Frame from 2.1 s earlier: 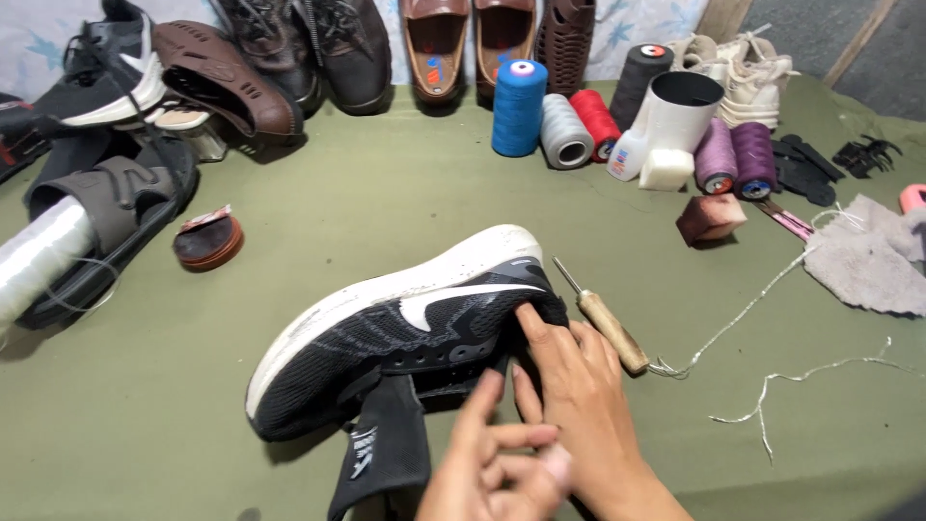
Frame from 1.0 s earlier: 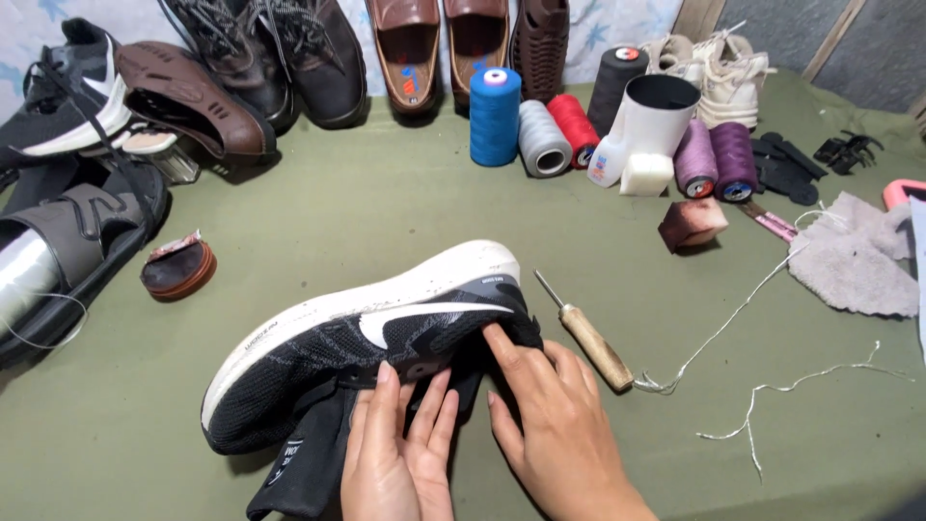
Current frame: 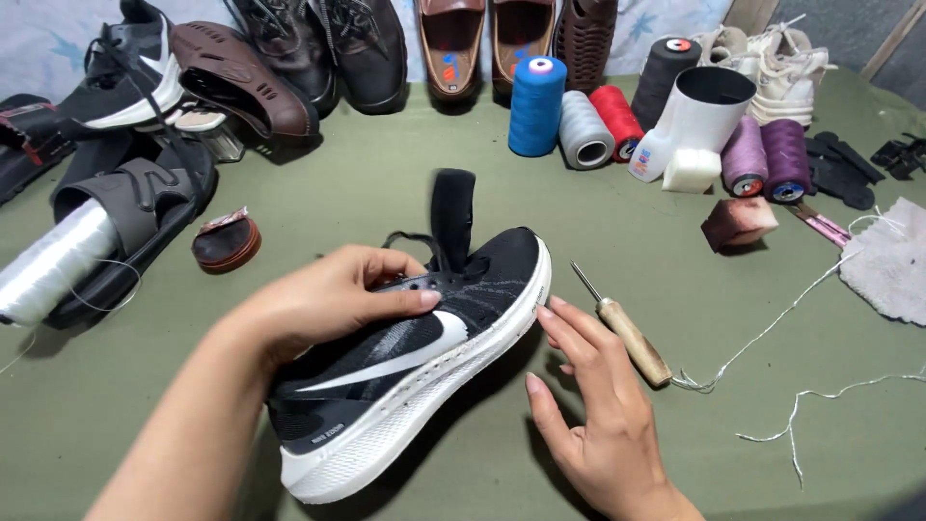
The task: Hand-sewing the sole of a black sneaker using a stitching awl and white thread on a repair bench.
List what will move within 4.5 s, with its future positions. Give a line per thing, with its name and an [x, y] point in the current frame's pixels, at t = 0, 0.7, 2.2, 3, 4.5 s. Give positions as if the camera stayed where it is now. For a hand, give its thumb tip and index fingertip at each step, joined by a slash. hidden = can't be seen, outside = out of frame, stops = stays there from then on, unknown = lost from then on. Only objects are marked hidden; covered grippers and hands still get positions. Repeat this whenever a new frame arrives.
black sneaker with white sole: [412, 362] [434, 363] [466, 350] [468, 350] [456, 314]
wooden-handled stitching awl: [625, 331] [625, 331] [625, 331] [625, 331] [623, 399]
left hand: [433, 295]/[426, 308] [423, 485]/[400, 440] [487, 345]/[428, 292] [495, 347]/[451, 296] [480, 296]/[445, 266]
right hand: [534, 382]/[544, 320] [523, 374]/[517, 327] [537, 382]/[540, 309] [606, 342]/[622, 281] [616, 394]/[615, 354]

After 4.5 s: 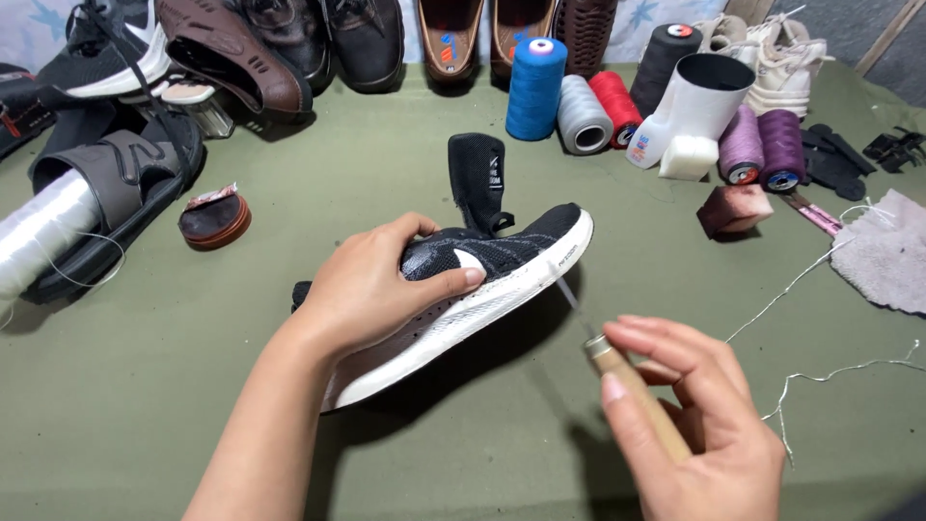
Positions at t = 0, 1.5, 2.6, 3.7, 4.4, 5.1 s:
black sneaker with white sole: [451, 297] [456, 302] [444, 278] [467, 323] [465, 307] [463, 304]
wooden-handled stitching awl: [622, 379] [513, 339] hidden [572, 400] [576, 389] [583, 406]
left hand: [477, 277]/[441, 248] [481, 279]/[446, 252] [471, 279]/[443, 251] [504, 361]/[472, 374] [490, 353]/[462, 370] [488, 351]/[459, 368]
right hand: [613, 375]/[614, 336] [555, 398]/[525, 364] [500, 344]/[488, 343] [542, 408]/[528, 370] [551, 403]/[534, 372] [555, 408]/[541, 374]

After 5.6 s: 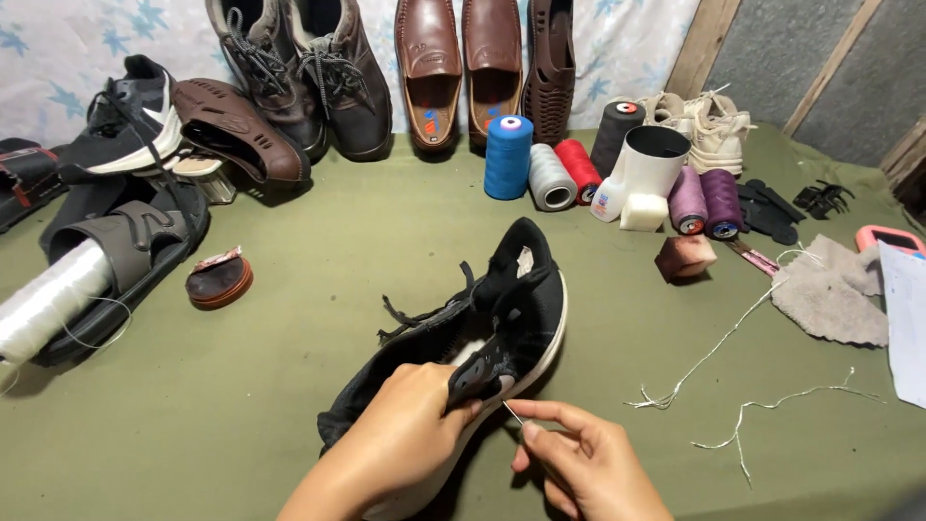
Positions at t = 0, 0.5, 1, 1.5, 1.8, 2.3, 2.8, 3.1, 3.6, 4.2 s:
black sneaker with white sole: [456, 359] [464, 359] [463, 372] [458, 372] [458, 372] [458, 372] [448, 376] [471, 378] [484, 376] [481, 379]
wooden-handled stitching awl: [521, 423] [563, 460] [563, 460] [563, 460] [563, 460] hidden hidden hidden hidden hidden
long white thread: [731, 331] [731, 331] [704, 365] [568, 416] [522, 514] [371, 455] [450, 378] [495, 391] [514, 409] [512, 411]
left hand: [477, 399]/[461, 422] [491, 408]/[475, 422] [517, 414]/[504, 368] [603, 474]/[566, 360] [521, 514]/[520, 487] [241, 466]/[241, 433] [458, 421]/[441, 400] [479, 430]/[469, 424] [444, 431]/[466, 438] [506, 437]/[509, 416]
right hand: [530, 430]/[509, 411] [761, 355]/[760, 340] [720, 299]/[730, 304] [591, 476]/[591, 479] [573, 519]/[537, 490] [502, 447]/[498, 461] [484, 372]/[487, 383] [540, 393]/[539, 407] [544, 420]/[555, 419] [541, 410]/[548, 410]

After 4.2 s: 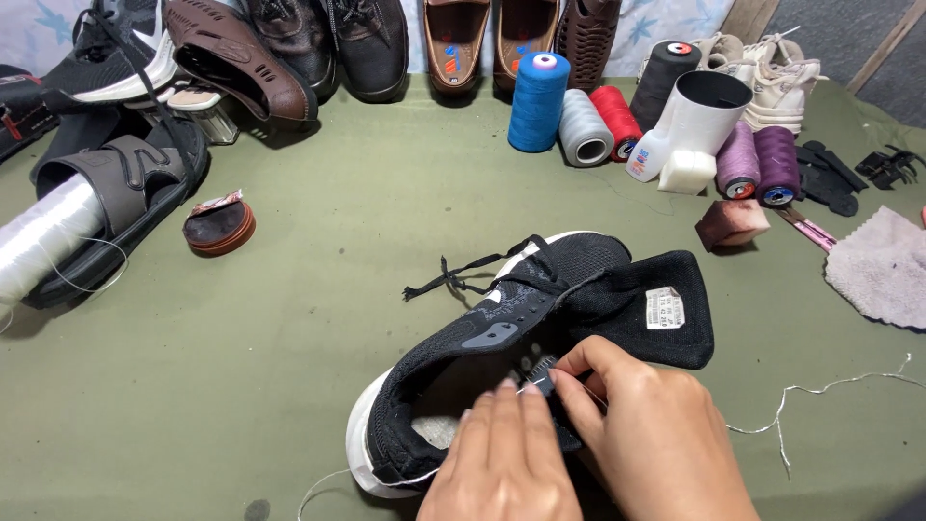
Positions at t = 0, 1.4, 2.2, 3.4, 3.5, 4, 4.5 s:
black sneaker with white sole: [499, 347] [485, 328] [475, 348] [485, 352] stops
long white thread: [532, 385] [521, 302] [522, 372] [537, 379] [539, 381] [537, 387] [536, 377]
left hand: [525, 412]/[528, 389] [507, 408]/[492, 377] [473, 433]/[503, 377] [508, 491]/[521, 383] [523, 476]/[522, 381] [530, 457]/[508, 373] [544, 468]/[517, 366]
right hand: [560, 383]/[567, 383] [531, 407]/[540, 407] [546, 434]/[539, 409] [566, 434]/[551, 413] [562, 431]/[547, 412] [570, 431]/[558, 411] [574, 436]/[560, 422]

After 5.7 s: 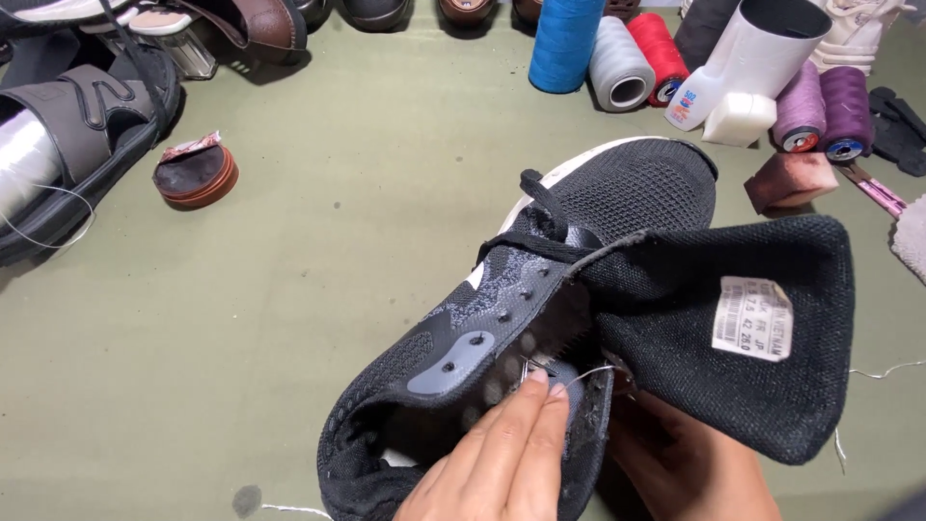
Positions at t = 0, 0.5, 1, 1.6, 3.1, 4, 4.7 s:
black sneaker with white sole: [521, 326] [516, 320] [530, 330] [532, 267] [492, 227] stops
wooden-handled stitching awl: hidden hidden hidden [594, 379] [557, 360] [579, 306] [576, 290]
long white thread: [587, 372] [583, 367] [593, 380] [598, 298] [554, 207] stops
left hand: [535, 414]/[560, 387] [522, 423]/[564, 391] [539, 412]/[565, 398] [521, 342]/[522, 347] [473, 281]/[496, 270] [493, 282]/[502, 277] [495, 281]/[513, 269]
right hand: [598, 431]/[586, 386] [593, 424]/[579, 410] [602, 431]/[593, 416] [568, 372]/[580, 341] [571, 382]/[550, 340] [585, 333]/[570, 302] [638, 316]/[566, 289]

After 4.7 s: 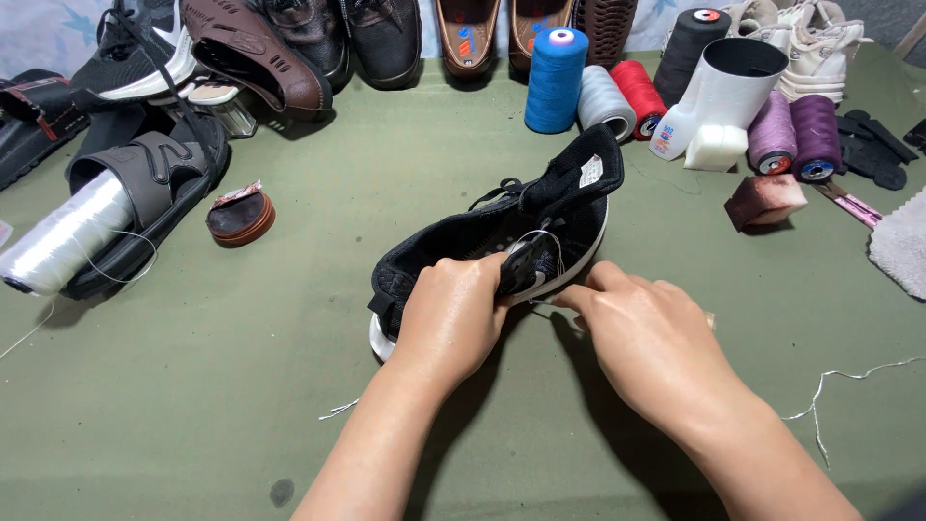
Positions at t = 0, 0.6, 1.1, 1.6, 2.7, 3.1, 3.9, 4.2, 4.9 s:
wooden-handled stitching awl: [567, 308] [606, 369] [628, 460] [662, 364] [678, 350] stops
long white thread: [541, 239] [530, 348] [543, 386] [578, 377] [575, 364] stops
left hand: [493, 301]/[509, 290] [495, 296]/[507, 288] [501, 306]/[510, 290] [501, 308]/[507, 304] [501, 315]/[504, 308] stops
right hand: [623, 329]/[558, 308] [568, 381]/[541, 393] [614, 469]/[572, 476] [669, 380]/[632, 352] [644, 353]/[628, 320] stops

